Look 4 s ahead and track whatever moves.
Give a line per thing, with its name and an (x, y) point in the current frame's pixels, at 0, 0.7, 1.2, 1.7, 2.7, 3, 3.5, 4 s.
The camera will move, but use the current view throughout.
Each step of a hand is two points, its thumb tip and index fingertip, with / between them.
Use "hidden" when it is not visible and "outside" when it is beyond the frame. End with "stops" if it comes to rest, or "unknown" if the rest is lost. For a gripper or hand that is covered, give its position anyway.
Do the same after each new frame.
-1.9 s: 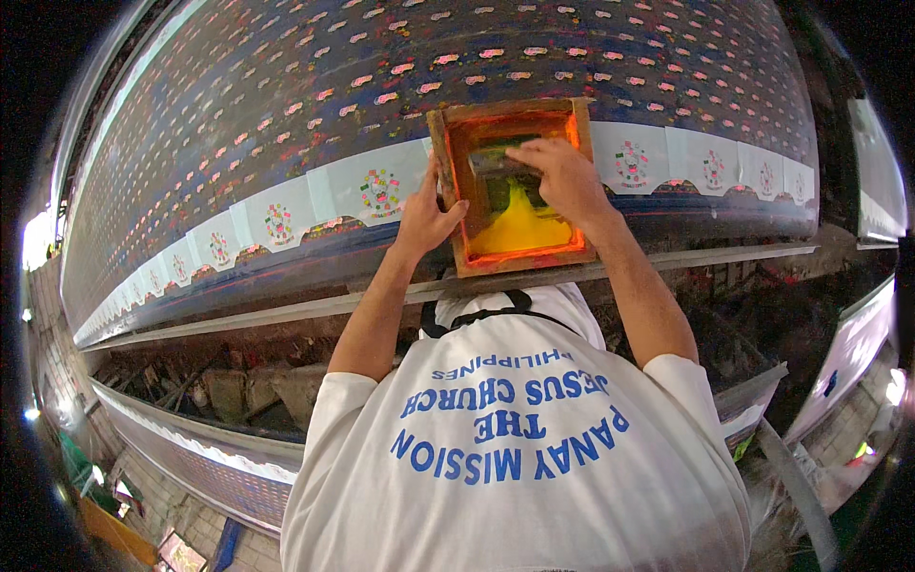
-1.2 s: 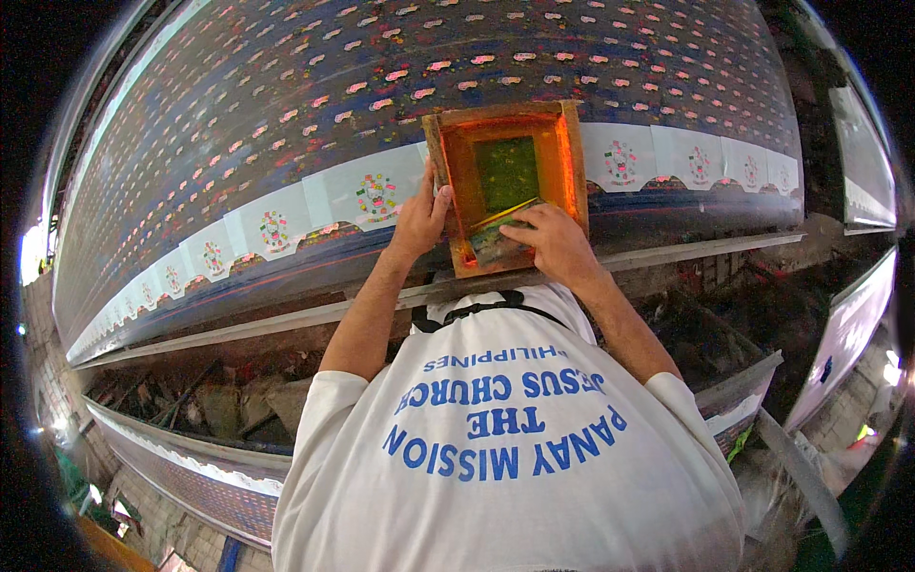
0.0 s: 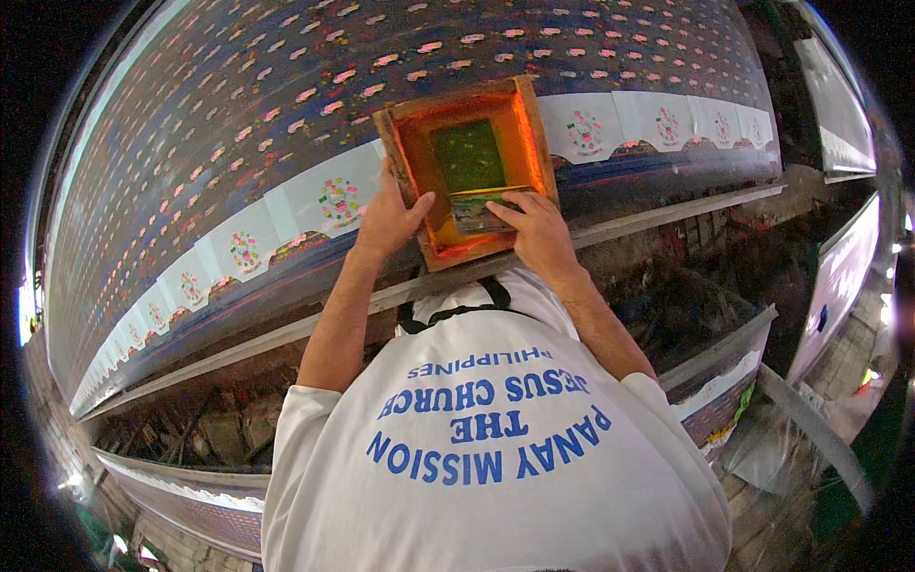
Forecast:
wooden screen printing frame: (469, 170) (561, 148) (564, 148) (568, 148) (577, 149) (579, 150) (579, 145) (646, 138)
ink-stained squeegee: (489, 212) (588, 188) (592, 188) (570, 114) (580, 116) (596, 184) (604, 186) (670, 174)
left hand: (425, 192)/(381, 155) (519, 171)/(482, 120) (524, 167)/(491, 119) (531, 167)/(497, 119) (536, 169)/(494, 129) (536, 169)/(493, 128) (539, 172)/(500, 124) (615, 154)/(588, 109)
right hand: (518, 229)/(491, 204) (608, 206)/(592, 178) (609, 209)/(595, 181) (593, 119)/(575, 103) (617, 130)/(586, 112) (627, 196)/(600, 174) (627, 201)/(609, 177) (683, 191)/(674, 167)

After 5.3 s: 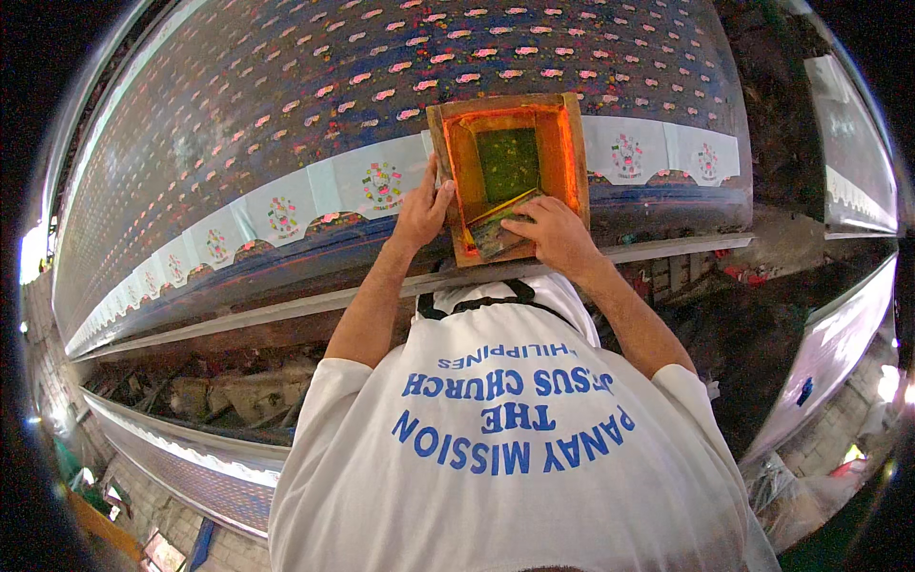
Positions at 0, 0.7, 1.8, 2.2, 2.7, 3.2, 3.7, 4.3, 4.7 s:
wooden screen printing frame: (509, 179) (512, 181) (609, 167) (604, 166) (614, 170) (618, 174) (620, 174) (611, 168) (674, 168)
ink-stained squeegee: (506, 229) (520, 175) (627, 208) (627, 211) (630, 175) (630, 200) (625, 134) (630, 207) (691, 207)
left hand: (449, 181)/(428, 150) (459, 189)/(434, 159) (567, 179)/(536, 129) (565, 178)/(544, 135) (573, 179)/(551, 132) (575, 182)/(542, 133) (578, 183)/(546, 132) (570, 180)/(538, 130) (644, 179)/(620, 131)
right hand: (536, 235)/(505, 221) (556, 189)/(528, 166) (644, 228)/(633, 200) (642, 232)/(631, 205) (657, 185)/(635, 166) (656, 213)/(634, 191) (648, 143)/(628, 124) (652, 220)/(634, 198) (708, 223)/(697, 199)

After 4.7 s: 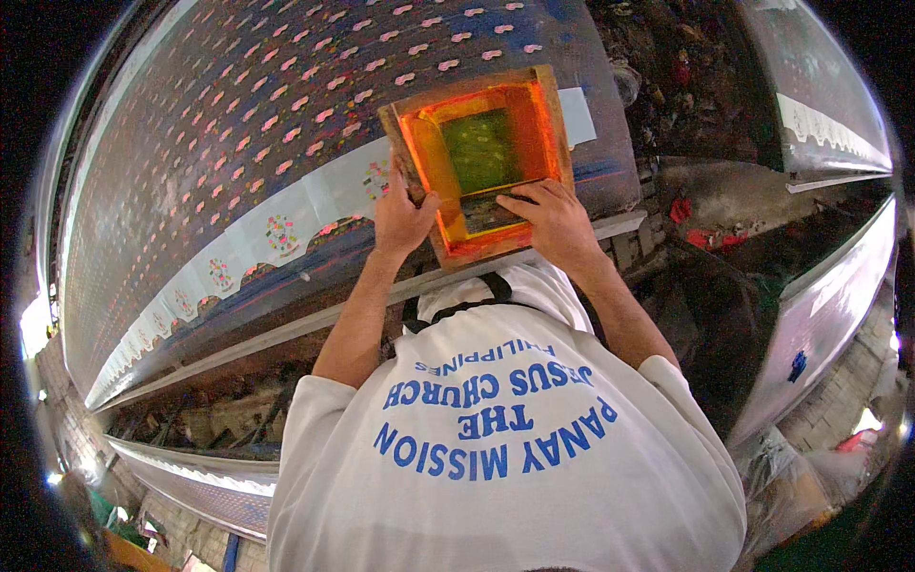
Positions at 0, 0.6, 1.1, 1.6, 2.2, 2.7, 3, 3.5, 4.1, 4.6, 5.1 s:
wooden screen printing frame: (479, 163) (511, 152) (517, 155) (514, 156) (508, 156) (517, 154) (486, 156) (375, 334) (407, 446) (446, 474) (486, 470)
ink-stained squeegee: (496, 210) (533, 202) (499, 116) (526, 186) (529, 194) (538, 197) (515, 202) (418, 345) (424, 437) (443, 467) (467, 468)
left hand: (432, 193)/(390, 151) (464, 175)/(434, 132) (465, 175)/(432, 133) (467, 176)/(430, 138) (460, 180)/(419, 143) (463, 178)/(418, 136) (428, 186)/(382, 140) (366, 376)/(318, 378) (442, 455)/(427, 473) (479, 471)/(486, 481) (512, 451)/(543, 459)
right hand: (531, 222)/(504, 197) (562, 214)/(538, 193) (532, 121)/(504, 106) (552, 190)/(528, 174) (555, 203)/(530, 182) (564, 205)/(564, 177) (546, 209)/(542, 187) (439, 318)/(417, 313) (413, 414)/(399, 435) (421, 458)/(420, 472) (444, 467)/(454, 479)

